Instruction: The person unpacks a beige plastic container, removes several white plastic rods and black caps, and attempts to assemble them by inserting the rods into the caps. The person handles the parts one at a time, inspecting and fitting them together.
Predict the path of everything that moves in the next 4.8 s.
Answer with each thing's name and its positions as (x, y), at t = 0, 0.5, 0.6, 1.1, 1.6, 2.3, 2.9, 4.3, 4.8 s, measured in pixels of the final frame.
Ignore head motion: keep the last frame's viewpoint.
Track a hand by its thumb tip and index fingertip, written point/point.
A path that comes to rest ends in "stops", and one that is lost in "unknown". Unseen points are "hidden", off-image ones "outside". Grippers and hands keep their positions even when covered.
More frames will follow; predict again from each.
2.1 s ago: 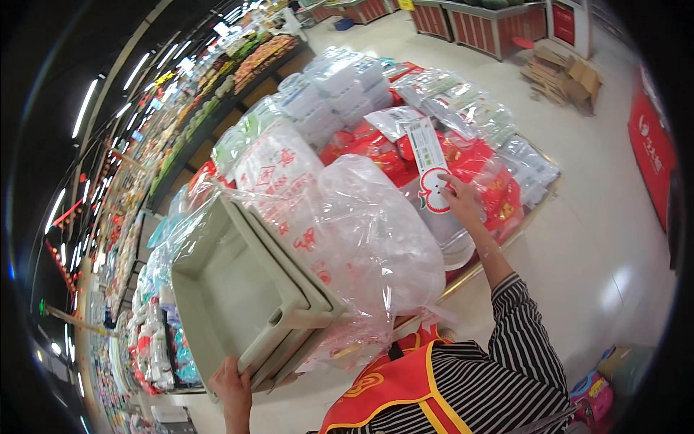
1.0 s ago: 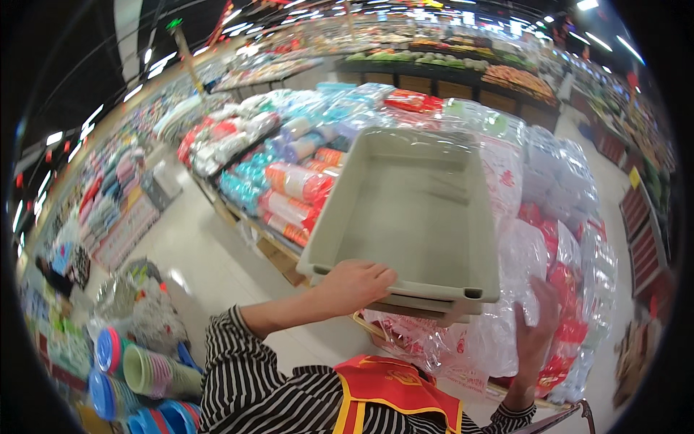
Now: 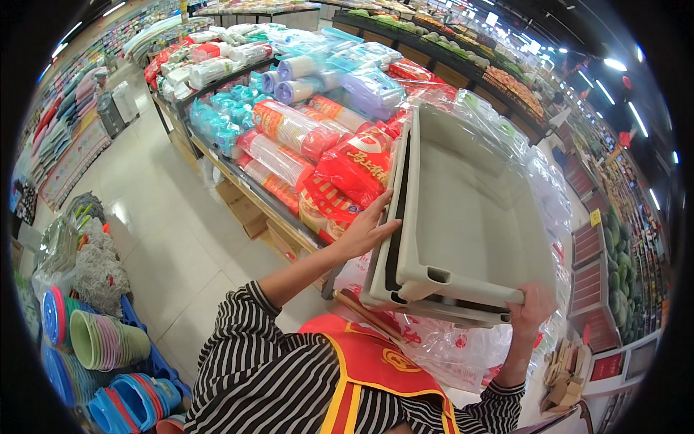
beige plastic tray: (472, 212) (550, 171) (554, 164) (589, 166) (600, 240) (590, 304) (541, 289) stops
beige plastic tray: (390, 260) (449, 241) (450, 241) (457, 244) (444, 247) (435, 244) (448, 243) (464, 232) (478, 223)
left hand: (397, 221)/(390, 190) (396, 225)/(394, 192) (398, 223)/(399, 195) (404, 219)/(406, 192) (382, 212)/(386, 192) (374, 205)/(377, 190) (388, 222)/(383, 190) (419, 277)/(419, 266) (451, 252)/(448, 235)
right hand: (498, 293)/(521, 293) (628, 239)/(628, 235) (637, 227)/(636, 226) (653, 249)/(648, 246) (649, 297)/(639, 294) (599, 327)/(596, 338) (536, 304)/(541, 310) (491, 323)/(504, 314) (506, 321)/(497, 314)

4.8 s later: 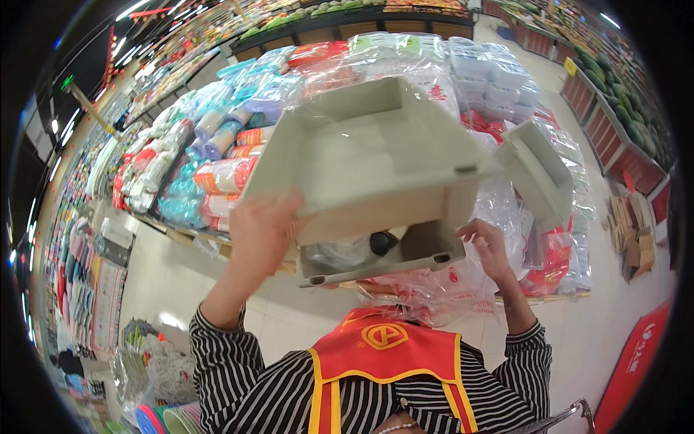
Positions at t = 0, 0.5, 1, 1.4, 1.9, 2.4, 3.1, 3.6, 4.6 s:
beige plastic tray: (367, 157) (352, 126) (273, 60) (239, 88) (166, 134) (150, 144) (220, 141) (259, 136) (263, 144)
white curved plastic handle: hidden (384, 176) (384, 176) (384, 176) (384, 176) (384, 176) (384, 176) (384, 176) (405, 172)
left hand: (311, 212)/(288, 202) (276, 124)/(245, 129) (165, 77)/(169, 94) (119, 127)/(133, 134) (94, 206)/(102, 197) (114, 203)/(126, 194) (184, 181)/(195, 179) (221, 169)/(232, 168) (228, 178)/(240, 175)
right hand: (475, 235)/(465, 232) (446, 215)/(448, 192) (447, 217)/(444, 193) (453, 174)/(476, 143) (457, 167)/(470, 143) (471, 175)/(482, 154) (433, 197)/(437, 180) (402, 227)/(394, 209) (450, 195)/(452, 189)

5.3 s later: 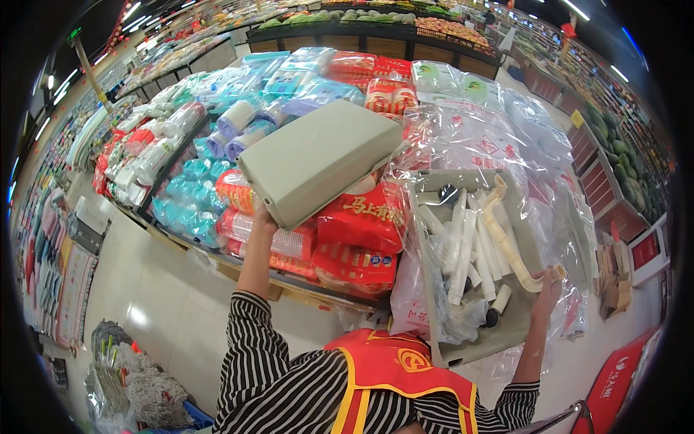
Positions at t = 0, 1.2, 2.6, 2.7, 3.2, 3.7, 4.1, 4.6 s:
beige plastic tray: (320, 161) (285, 118) (363, 155) (361, 156) (374, 154) (374, 155) (369, 154) (364, 153)
left hand: (272, 192)/(281, 189) (286, 176)/(279, 170) (356, 199)/(339, 194) (355, 198)/(338, 193) (356, 203)/(336, 192) (352, 204)/(335, 191) (355, 204)/(336, 193) (356, 204)/(341, 193)
right hand: (550, 271)/(543, 270) (550, 271)/(546, 273) (543, 277)/(548, 269) (542, 278)/(547, 268) (529, 282)/(535, 269) stops

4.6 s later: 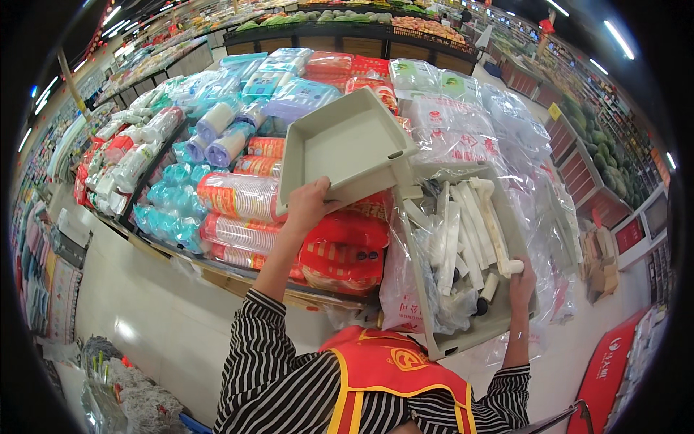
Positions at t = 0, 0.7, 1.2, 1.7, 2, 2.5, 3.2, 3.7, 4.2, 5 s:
white curved plastic handle: (493, 228) (488, 232) (487, 237) (493, 236) (512, 232) stops
long white plastic rod: (449, 247) (449, 247) (449, 247) (449, 247) (449, 247) (445, 228) (493, 219) (507, 215) stops
black caster wheel with cream socket: hidden hidden hidden (460, 278) (460, 278) (460, 278) (460, 278) (463, 287) (454, 286) (460, 258)
small clear plastic bag: (448, 298) (448, 298) (448, 298) (448, 298) (448, 298) (448, 298) (448, 298) (448, 298) (448, 298) (469, 300)
left hand: (339, 201)/(323, 191) (342, 201)/(325, 191) (338, 201)/(320, 188) (334, 186)/(322, 165) (412, 243)/(416, 220) (431, 281)/(437, 269) (432, 304)/(445, 289) (440, 295)/(452, 288) (441, 288)/(453, 267) (436, 265)/(450, 235)
right hand: (515, 269)/(516, 259) (509, 273)/(509, 262) (500, 281)/(503, 264) (503, 276)/(501, 262) (474, 272)/(475, 256) (457, 279)/(460, 249) (491, 252)/(492, 251) (502, 247)/(499, 247) (502, 247)/(500, 242) (500, 247)/(499, 242)

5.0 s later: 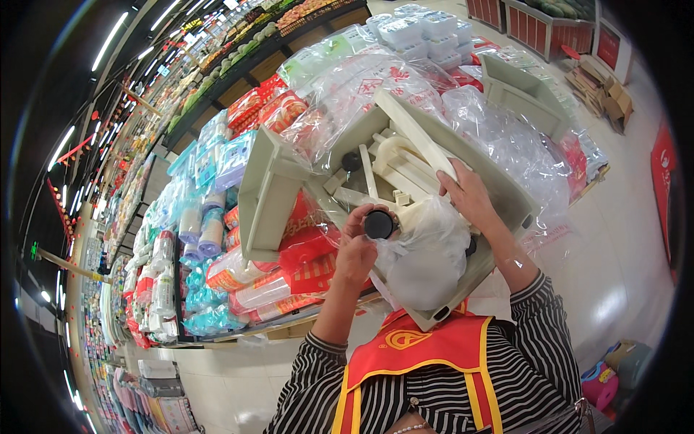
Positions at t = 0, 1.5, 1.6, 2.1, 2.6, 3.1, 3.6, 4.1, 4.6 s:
long white plastic rod: (418, 136) (431, 209) (431, 209) (431, 209) (431, 209) (431, 209) (431, 209) (431, 209) hidden
long white plastic rod: (368, 174) (368, 174) (368, 174) (368, 174) (371, 172) (373, 175) (343, 147) (305, 222) (281, 244)
black caster wheel with cream socket: (381, 224) (471, 178) (467, 180) (446, 194) (433, 213) (429, 246) (432, 254) (442, 286) (456, 227)
small clear plastic bag: (423, 255) (419, 284) (419, 285) (445, 263) (438, 267) (433, 267) (433, 259) (437, 278) (437, 254)
left hand: (372, 241)/(368, 204) (424, 319)/(437, 303) (421, 321)/(435, 305) (393, 215)/(401, 195) (394, 191)/(377, 186) (396, 193)/(394, 184) (364, 194)/(368, 162) (314, 265)/(327, 241) (301, 273)/(308, 248)
right hand: (439, 174)/(441, 166) (470, 160)/(460, 156) (463, 164)/(454, 160) (437, 188)/(431, 180) (429, 212)/(419, 205) (420, 260)/(419, 256) (425, 273)/(417, 254) (443, 302)/(435, 286) (448, 245)/(443, 224)

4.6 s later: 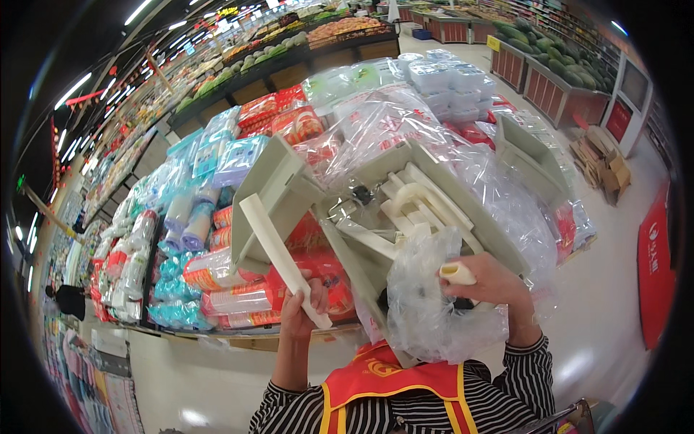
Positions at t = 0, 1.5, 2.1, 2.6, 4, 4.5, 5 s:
long white plastic rod: (284, 260) (264, 250) (256, 253) (240, 262) (253, 257) (252, 255) (240, 249)
black caster wheel with cream socket: (459, 278) (382, 284) (373, 294) (373, 299) (381, 312) (379, 301) (382, 299)
small clear plastic bag: (434, 298) (407, 283) stops
left hand: (297, 292)/(309, 269) (282, 245)/(286, 233) (292, 249)/(296, 238) (297, 266)/(300, 257) (317, 262)/(327, 279) (293, 253)/(322, 256) (318, 258)/(319, 254)
right hand: (446, 292)/(443, 272) (369, 295)/(374, 286) (359, 309)/(367, 290) (355, 315)/(367, 295) (358, 315)/(365, 305) (364, 316)/(364, 284) (369, 313)/(366, 287)

